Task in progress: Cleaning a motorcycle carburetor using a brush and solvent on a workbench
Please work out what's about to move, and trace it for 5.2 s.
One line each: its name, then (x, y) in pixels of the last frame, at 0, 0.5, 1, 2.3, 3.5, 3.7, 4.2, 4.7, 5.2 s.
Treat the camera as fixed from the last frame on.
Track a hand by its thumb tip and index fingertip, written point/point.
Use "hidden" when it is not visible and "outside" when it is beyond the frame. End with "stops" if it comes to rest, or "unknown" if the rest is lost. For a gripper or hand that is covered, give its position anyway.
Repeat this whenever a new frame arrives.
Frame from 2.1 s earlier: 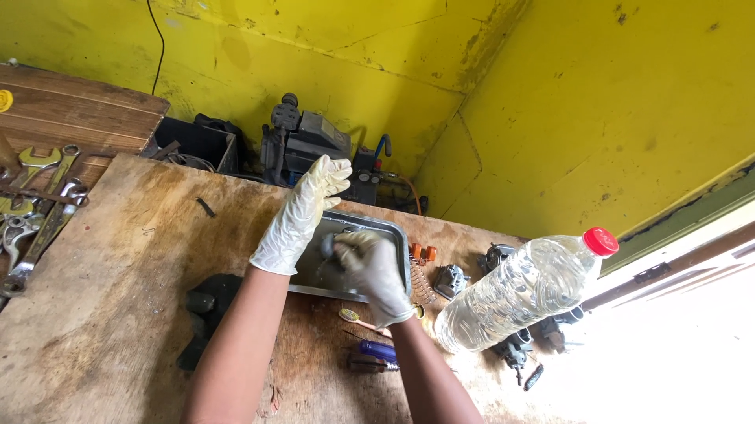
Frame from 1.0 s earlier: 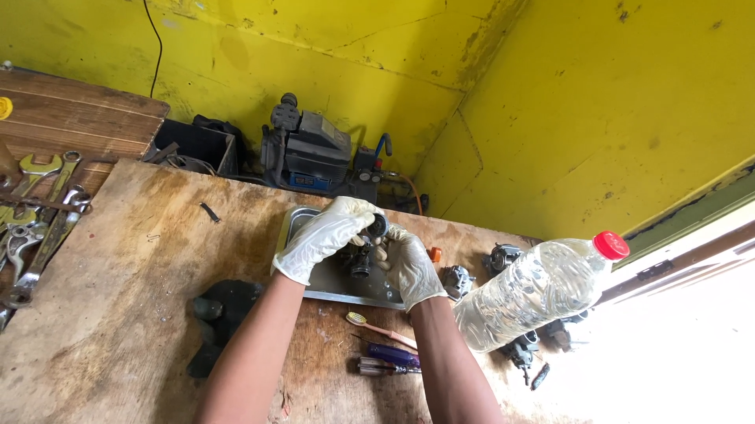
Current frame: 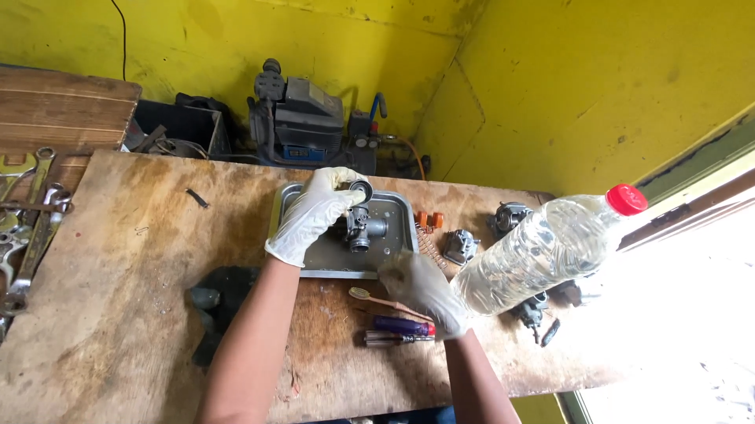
round dark carburetor cap: (360, 192) (347, 188) (344, 189) (364, 190) (375, 193) (377, 194) (375, 202) (362, 196) hidden
peach toothbrush: (390, 304) (391, 300) (389, 276) (389, 208) (391, 209) (398, 210) (397, 214) (375, 221) (382, 220)
left hand: (368, 196)/(369, 179) (344, 182)/(353, 176) (341, 181)/(352, 180) (367, 180)/(371, 177) (395, 195)/(386, 175) (372, 185)/(384, 168) (383, 170)/(386, 186) (376, 226)/(385, 197) (342, 164)/(380, 194)
right hand: (387, 287)/(379, 279) (402, 298)/(401, 300) (392, 271)/(384, 273) (388, 210)/(385, 205) (394, 224)/(385, 217) (404, 224)/(397, 216) (400, 227)/(392, 222) (379, 237)/(368, 229) (383, 238)/(370, 222)

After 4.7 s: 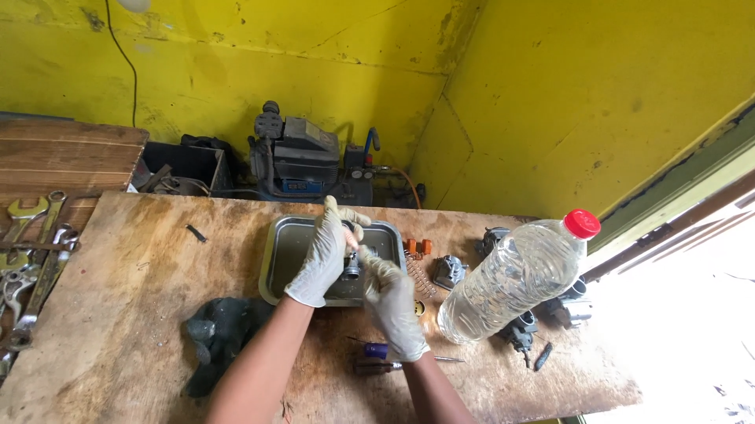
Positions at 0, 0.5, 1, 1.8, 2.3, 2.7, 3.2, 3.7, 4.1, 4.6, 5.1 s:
peach toothbrush: (359, 251) (363, 250) (366, 243) (363, 250) (375, 248) (369, 250) (370, 252) (376, 249) (375, 259) (372, 265) (382, 249)
left hand: (361, 256)/(371, 228) (330, 199)/(368, 226) (330, 190)/(368, 220) (329, 189)/(369, 224) (323, 185)/(371, 219) (319, 182)/(367, 221) (380, 254)/(377, 232) (336, 193)/(375, 230) (339, 192)/(375, 230) (343, 195)/(377, 233) (354, 192)/(382, 237)
right hand: (365, 267)/(355, 259) (368, 267)/(356, 252) (367, 256)/(361, 248) (363, 259)/(355, 256) (377, 257)/(368, 243) (376, 261)/(367, 250) (375, 265)/(361, 256) (386, 260)/(375, 249) (383, 273)/(363, 262) (382, 274)/(367, 269) (394, 258)/(386, 250)

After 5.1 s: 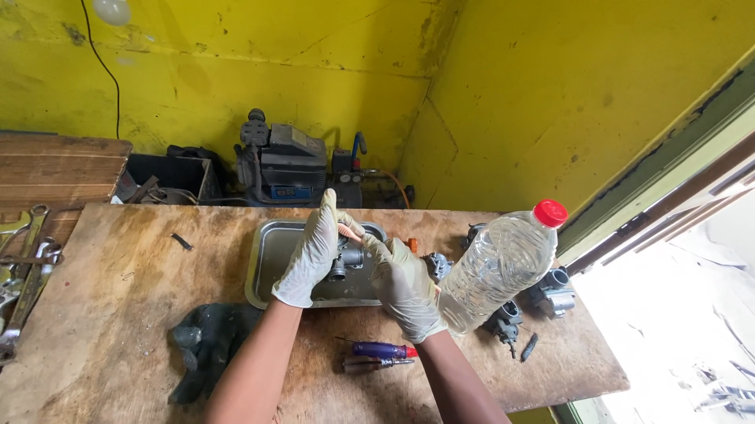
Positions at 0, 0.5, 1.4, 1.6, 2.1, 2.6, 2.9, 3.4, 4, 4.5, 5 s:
peach toothbrush: (367, 245) (358, 251) (369, 263) (394, 252) (353, 252) (338, 261) (338, 258) (349, 260) (351, 245) stops
left hand: (337, 191)/(367, 234) (340, 192)/(353, 243) (339, 202)/(350, 252) (348, 206)/(350, 251) (333, 191)/(356, 234) (323, 187)/(357, 228) (315, 190)/(358, 223) (321, 193)/(353, 239) (320, 188)/(356, 229) (330, 193)/(360, 233) (327, 191)/(359, 210)
right hand: (378, 254)/(370, 247) (361, 259)/(371, 266) (373, 262)/(380, 259) (361, 246)/(375, 246) (355, 267)/(368, 270) (341, 269)/(332, 267) (339, 258)/(328, 261) (360, 270)/(353, 268) (355, 255)/(346, 252) (365, 258)/(358, 255) (329, 251)/(339, 241)

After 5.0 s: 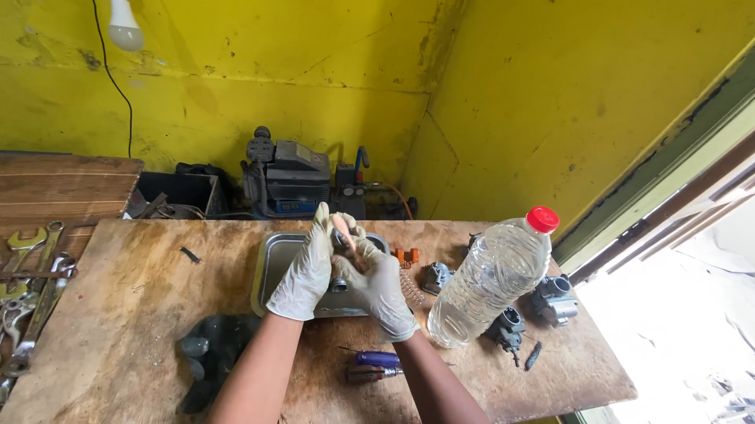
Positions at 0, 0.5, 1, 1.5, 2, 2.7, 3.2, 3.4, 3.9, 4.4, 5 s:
round dark carburetor cap: (339, 237) (355, 238) (351, 238) (346, 237) (345, 232) (349, 235) (356, 231) (351, 230) (357, 232) (356, 231) (349, 238)
peach toothbrush: (356, 252) (383, 250) (381, 243) (368, 259) (367, 261) (371, 248) (377, 249) (373, 256) (371, 260) (375, 259) (368, 264)
left hand: (329, 202)/(360, 220) (337, 215)/(361, 229) (344, 209)/(369, 232) (338, 210)/(357, 221) (337, 216)/(356, 218) (340, 215)/(358, 217) (349, 207)/(368, 208) (344, 204)/(362, 209) (344, 202)/(371, 218) (348, 214)/(363, 216) (339, 214)/(359, 228)
right hand: (331, 260)/(341, 250) (368, 232)/(365, 241) (369, 235)/(360, 245) (361, 256)/(356, 261) (365, 260)/(359, 264) (367, 248)/(364, 256) (371, 248)/(366, 255) (370, 255)/(366, 263) (368, 261)/(371, 264) (369, 259)/(375, 258) (367, 268)/(365, 272)

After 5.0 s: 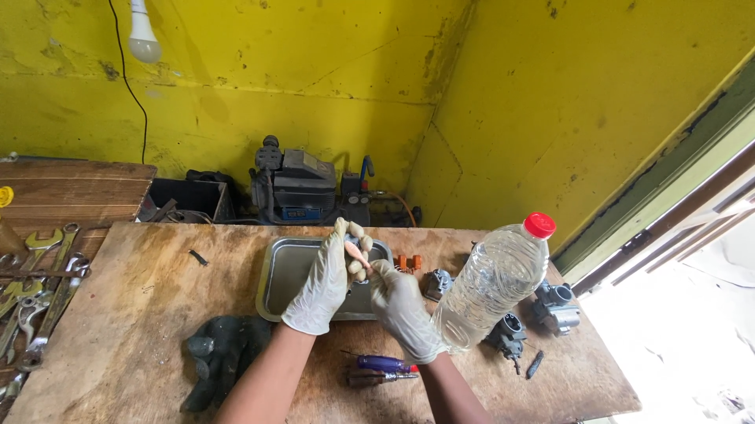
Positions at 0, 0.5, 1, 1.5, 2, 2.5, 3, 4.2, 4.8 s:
peach toothbrush: (370, 269) (376, 271) (370, 268) (372, 266) (371, 268) (372, 278) (383, 275) (379, 276) (386, 285)
left hand: (342, 219)/(361, 233) (330, 211)/(346, 235) (345, 214)/(362, 241) (340, 219)/(366, 244) (338, 222)/(366, 246) (328, 216)/(363, 235) (327, 212)/(365, 237) (341, 219)/(371, 250) (335, 213)/(354, 240)
right hand: (369, 273)/(367, 276) (361, 280)/(363, 280) (369, 271)/(366, 276) (372, 267)/(366, 270) (372, 271)/(365, 276) (376, 285)/(373, 292) (382, 277)/(377, 284) (382, 283)/(374, 282) (393, 281)/(394, 283)

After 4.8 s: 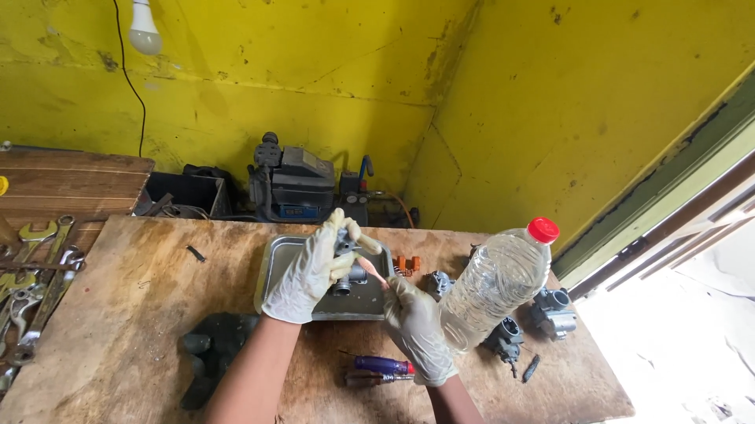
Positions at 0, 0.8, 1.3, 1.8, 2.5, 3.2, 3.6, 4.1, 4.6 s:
round dark carburetor cap: (344, 241) (343, 244) (353, 249) (356, 253) (359, 247) (362, 246) (357, 252) (360, 255) (340, 245)
peach toothbrush: (386, 284) (380, 300) (368, 280) (373, 280) (374, 279) (383, 281) (389, 279) (381, 273) (379, 309)
left hand: (337, 211)/(356, 238) (335, 214)/(369, 230) (356, 229)/(377, 266) (361, 253)/(362, 259) (361, 234)/(363, 253) (356, 222)/(376, 245) (355, 226)/(374, 254) (360, 262)/(356, 238) (320, 210)/(348, 239)
right hand: (393, 280)/(395, 282) (386, 308)/(379, 302) (377, 288)/(367, 281) (383, 289)/(374, 285) (379, 288)/(375, 291) (387, 293)/(382, 290) (390, 284)/(387, 287) (380, 278)/(373, 265) (391, 321)/(378, 308)

